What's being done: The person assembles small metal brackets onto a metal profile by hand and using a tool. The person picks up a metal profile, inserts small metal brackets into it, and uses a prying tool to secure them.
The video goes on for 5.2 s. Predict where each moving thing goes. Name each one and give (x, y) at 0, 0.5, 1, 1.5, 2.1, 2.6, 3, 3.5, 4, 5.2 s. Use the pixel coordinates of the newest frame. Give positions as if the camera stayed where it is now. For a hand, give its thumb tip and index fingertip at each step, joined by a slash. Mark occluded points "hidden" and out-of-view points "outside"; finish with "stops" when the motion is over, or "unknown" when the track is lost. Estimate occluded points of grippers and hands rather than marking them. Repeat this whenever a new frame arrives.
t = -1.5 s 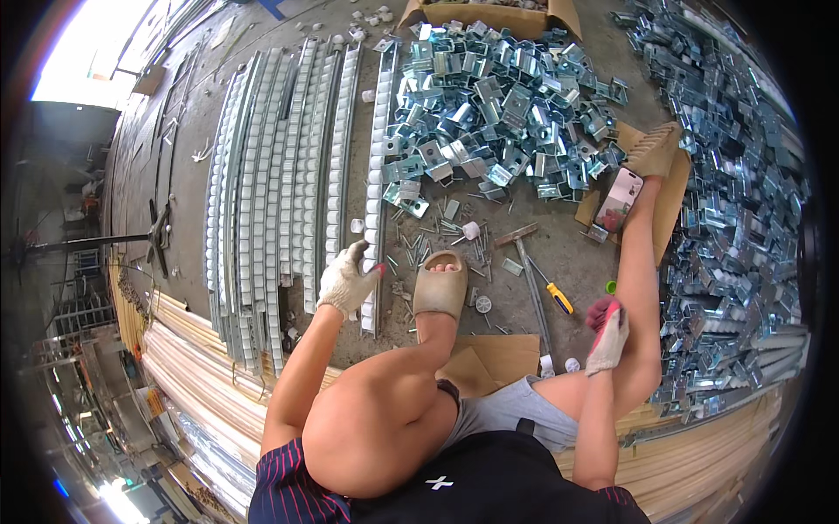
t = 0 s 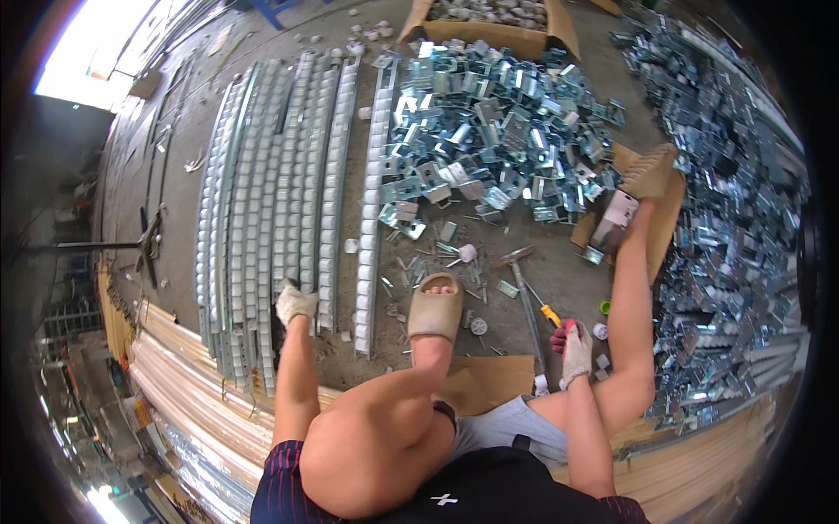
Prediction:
metal profile with white rollers: (309, 203) (311, 193) (302, 211) (365, 283) (406, 348) (421, 345) (414, 347) stops
small shiny metal bracket: hidden hidden hidden hidden hidden hidden (545, 219) (505, 288) (502, 299) (489, 305)
left hand: (316, 291)/(295, 283) (305, 300)/(293, 288) (291, 296)/(287, 291) (343, 399)/(336, 386) (347, 405)/(337, 384) (460, 302)/(454, 286) (464, 306)/(456, 289) (459, 309)/(453, 292) (459, 307)/(452, 294) (460, 313)/(446, 273)
right hand: (572, 322)/(564, 324) (562, 323)/(555, 325) (561, 320)/(555, 320) (471, 232)/(454, 225) (415, 302)/(420, 298) (445, 325)/(447, 309) (543, 228)/(549, 218) (532, 286)/(530, 265) (496, 315)/(510, 286) (511, 282)/(509, 281)

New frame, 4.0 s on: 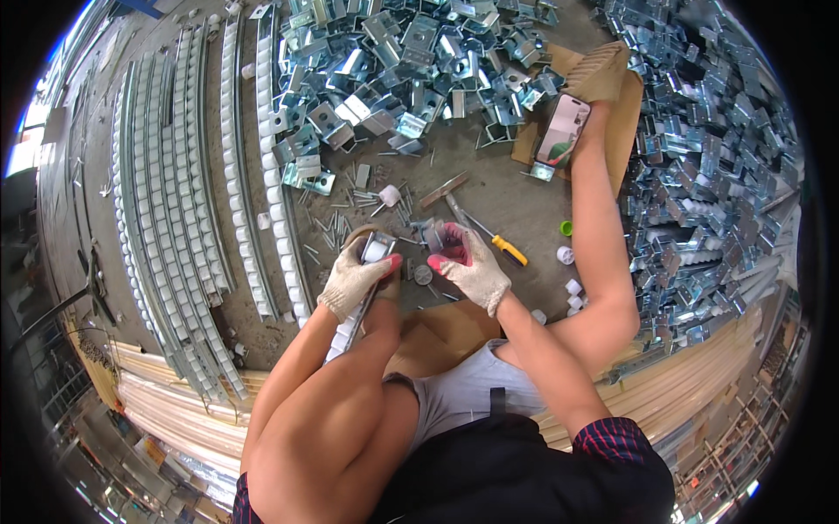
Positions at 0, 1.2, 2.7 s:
left hand: (392, 260)/(382, 244) (394, 267)/(370, 223) (397, 270)/(377, 233)
right hand: (437, 259)/(447, 222) (448, 216)/(446, 215) (450, 212)/(440, 215)

